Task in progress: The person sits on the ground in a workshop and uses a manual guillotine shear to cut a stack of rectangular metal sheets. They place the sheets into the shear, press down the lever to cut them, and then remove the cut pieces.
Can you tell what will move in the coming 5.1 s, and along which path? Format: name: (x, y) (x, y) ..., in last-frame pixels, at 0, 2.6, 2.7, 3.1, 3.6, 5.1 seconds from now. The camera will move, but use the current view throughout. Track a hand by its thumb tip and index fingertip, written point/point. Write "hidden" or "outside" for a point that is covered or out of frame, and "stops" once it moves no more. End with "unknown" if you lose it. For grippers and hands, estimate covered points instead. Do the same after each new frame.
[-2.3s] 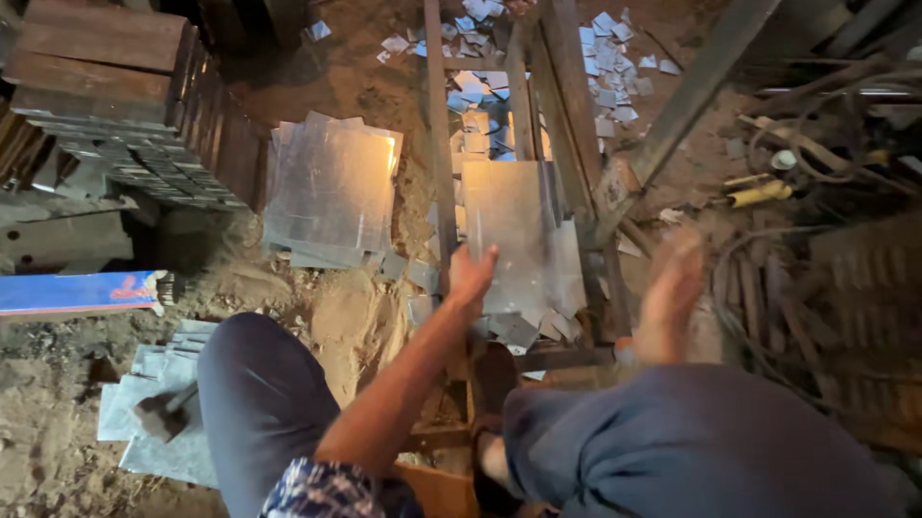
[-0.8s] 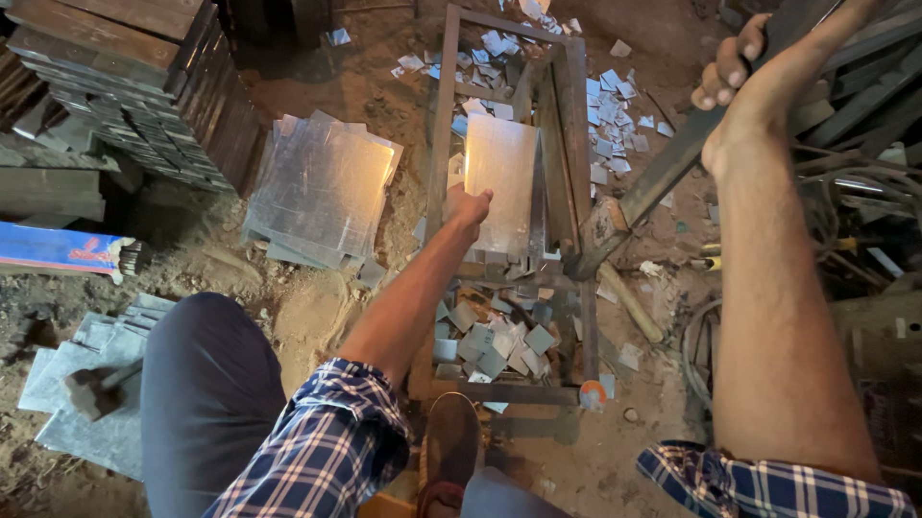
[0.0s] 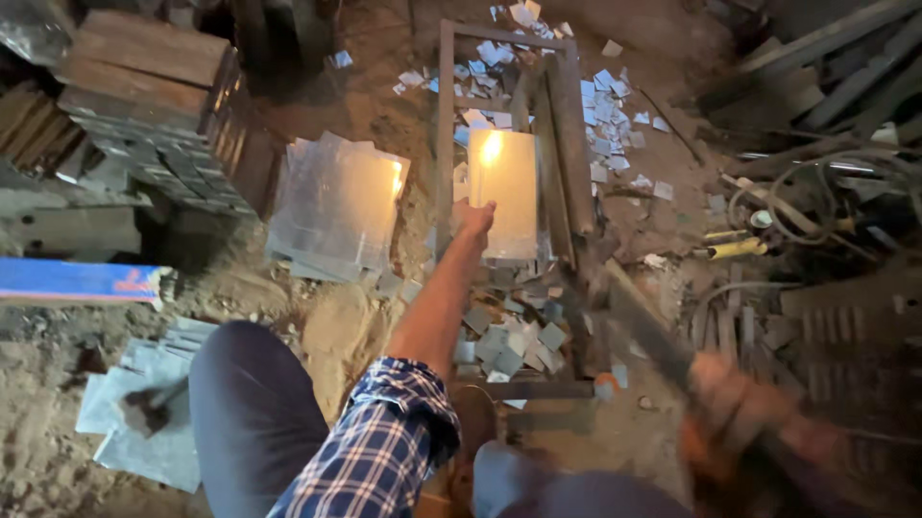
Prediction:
rectangular galvanized metal sheet: (507, 196) (562, 157) (562, 157) (562, 156) (545, 162) (509, 143)
long steel shear lever: (684, 367) hidden hidden (705, 72) (687, 77) (650, 112)
left hand: (499, 194)/(488, 191) (535, 159)/(536, 163) (535, 158)/(536, 163) (535, 156)/(533, 162) (516, 161)/(512, 170) (479, 142)/(467, 159)

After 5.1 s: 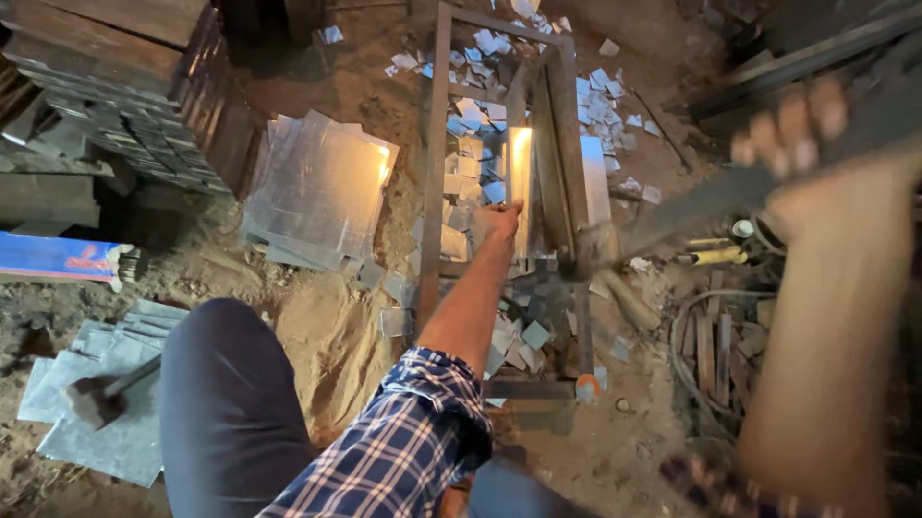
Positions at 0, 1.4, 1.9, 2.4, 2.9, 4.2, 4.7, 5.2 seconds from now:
rectangular galvanized metal sheet: (553, 197) (511, 238) (487, 213) (475, 192) (474, 181) (456, 175) (463, 169) (455, 186)
long steel shear lever: (706, 206) (685, 140) (682, 150) (679, 160) (682, 152) (659, 153) (624, 382) (662, 149)
left hand: (525, 194)/(511, 207) (475, 260)/(480, 240) (451, 230)/(454, 238) (436, 204)/(433, 200) (443, 191)/(433, 192) (427, 180)/(416, 184) (434, 174)/(431, 176) (418, 193)/(418, 189)
right hand: outside/(829, 144) outside/(775, 27) unknown

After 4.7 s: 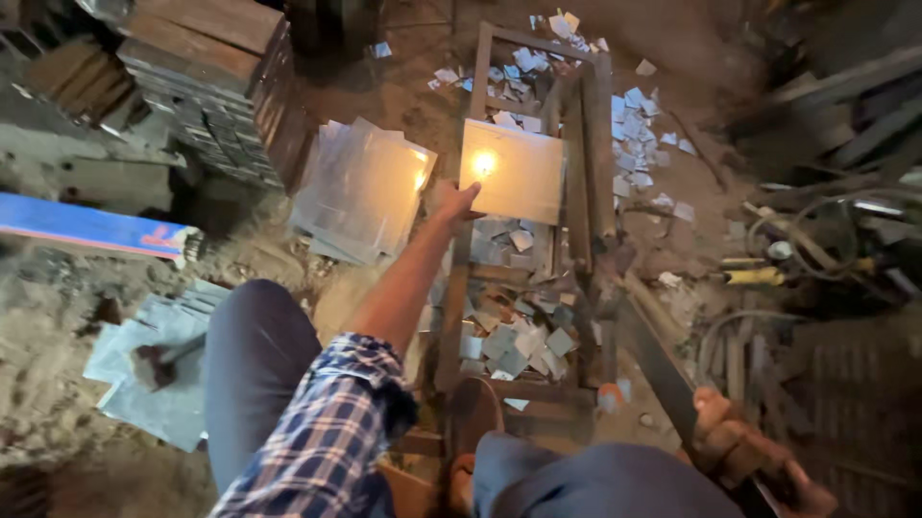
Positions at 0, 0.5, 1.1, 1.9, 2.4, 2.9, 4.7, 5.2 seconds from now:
rectangular galvanized metal sheet: (513, 173) (505, 188) (586, 202) (589, 206) (584, 213) (591, 201) (513, 205) (513, 205)
long steel shear lever: (670, 381) (717, 154) (714, 163) (712, 181) (639, 453) (732, 254) hidden hidden
left hand: (485, 175)/(481, 178) (470, 192)/(470, 189) (544, 202)/(539, 199) (553, 207)/(547, 205) (539, 221)/(520, 226) (541, 209)/(528, 219) (501, 206)/(488, 194) (501, 208)/(491, 192)
right hand: (813, 446)/(756, 460) (921, 1)/(835, 60) (864, 23)/(811, 73) (863, 59)/(814, 101) (777, 517)/outside outside/(855, 238) unknown

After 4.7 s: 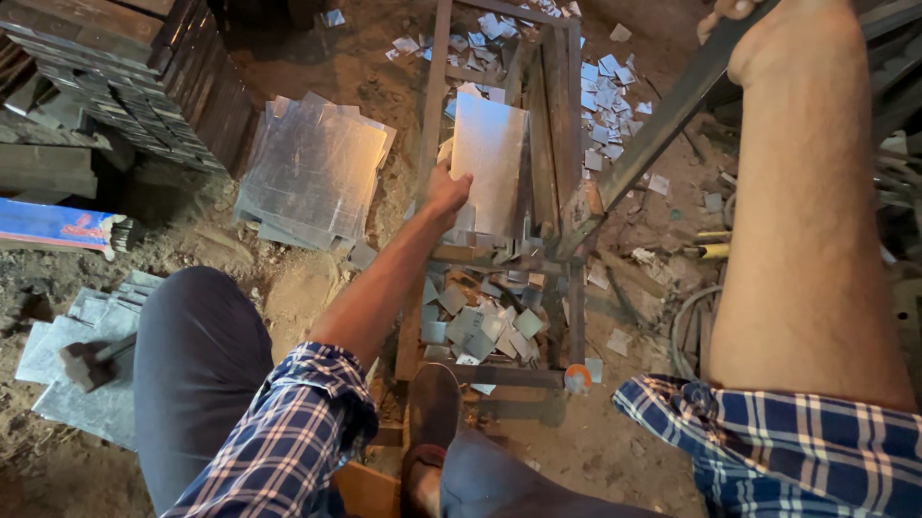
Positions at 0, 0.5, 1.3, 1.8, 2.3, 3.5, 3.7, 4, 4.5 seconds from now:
rectangular galvanized metal sheet: (488, 165) (489, 165) (489, 163) (478, 158) (483, 167) (557, 176) stops
long steel shear lever: hidden hidden (671, 121) (606, 361) (637, 332) (706, 106) stops
left hand: (476, 167)/(462, 154) (476, 169)/(465, 153) (474, 166)/(463, 150) (464, 163)/(454, 155) (466, 183)/(463, 177) (522, 185)/(520, 184) stops

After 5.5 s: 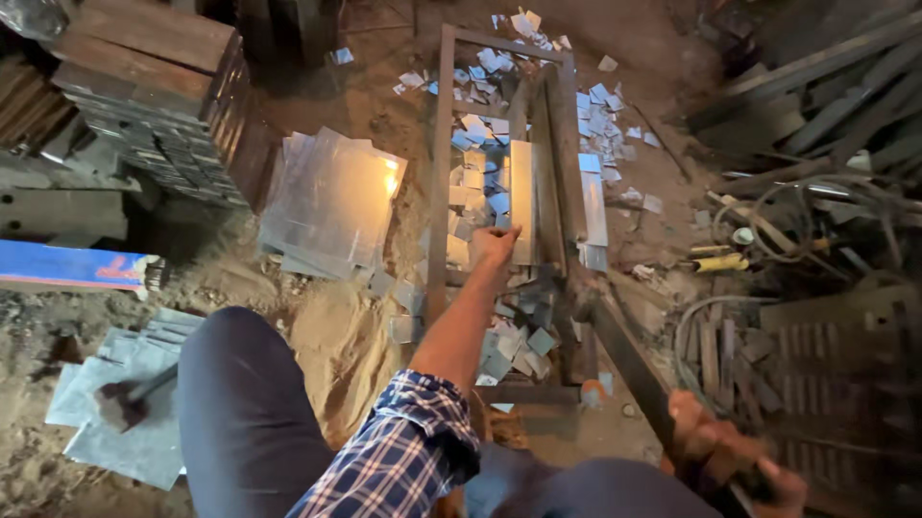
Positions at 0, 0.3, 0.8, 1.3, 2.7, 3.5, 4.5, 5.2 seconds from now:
rectangular galvanized metal sheet: (556, 206) (561, 209) (561, 211) (508, 233) (473, 171) (472, 170) (452, 174) (543, 195)
long steel shear lever: (648, 386) (718, 328) (704, 153) (667, 159) (648, 149) (657, 145) (653, 220) (652, 150)
left hand: (523, 224)/(513, 235) (526, 226)/(516, 238) (532, 227)/(519, 238) (479, 248)/(474, 237) (443, 176)/(432, 175) (443, 170)/(433, 164) (416, 176)/(415, 171) (503, 196)/(498, 184)
right hand: (762, 400)/(771, 423) (865, 295)/(812, 360) (853, 4)/(810, 36) (800, 7)/(754, 51) (755, 11)/(737, 47) (781, 16)/(741, 73) (850, 121)/(765, 169) outside/(749, 40)

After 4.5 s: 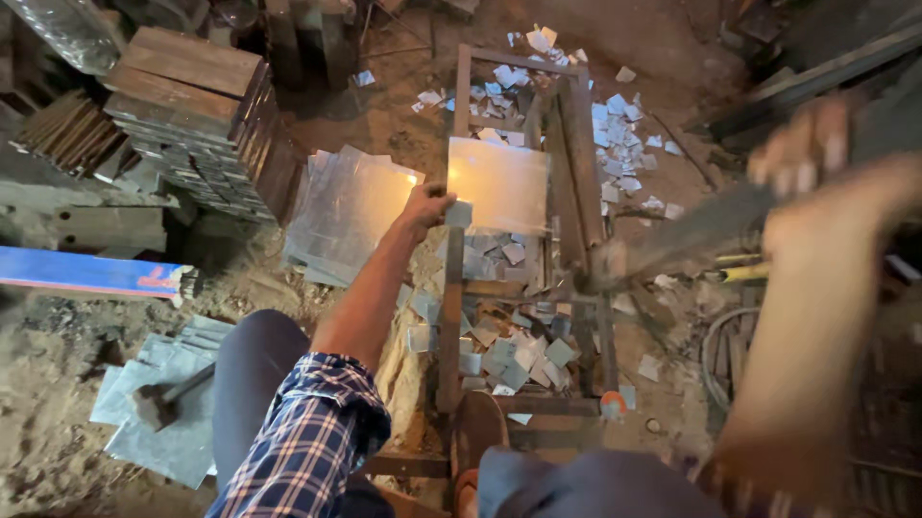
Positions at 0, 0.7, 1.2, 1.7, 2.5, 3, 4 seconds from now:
rectangular galvanized metal sheet: (498, 187) (587, 206) (590, 203) (595, 202) (603, 183) (611, 190) (568, 275)
long steel shear lever: (706, 227) (700, 159) hidden hidden (754, 205) (761, 110) (716, 146)
left hand: (463, 190)/(462, 186) (546, 208)/(541, 196) (550, 207)/(542, 195) (554, 205)/(545, 199) (560, 187)/(552, 187) (566, 191)/(556, 190) (513, 252)/(510, 252)
right hand: (920, 123)/(829, 174) outside/(805, 48) unknown

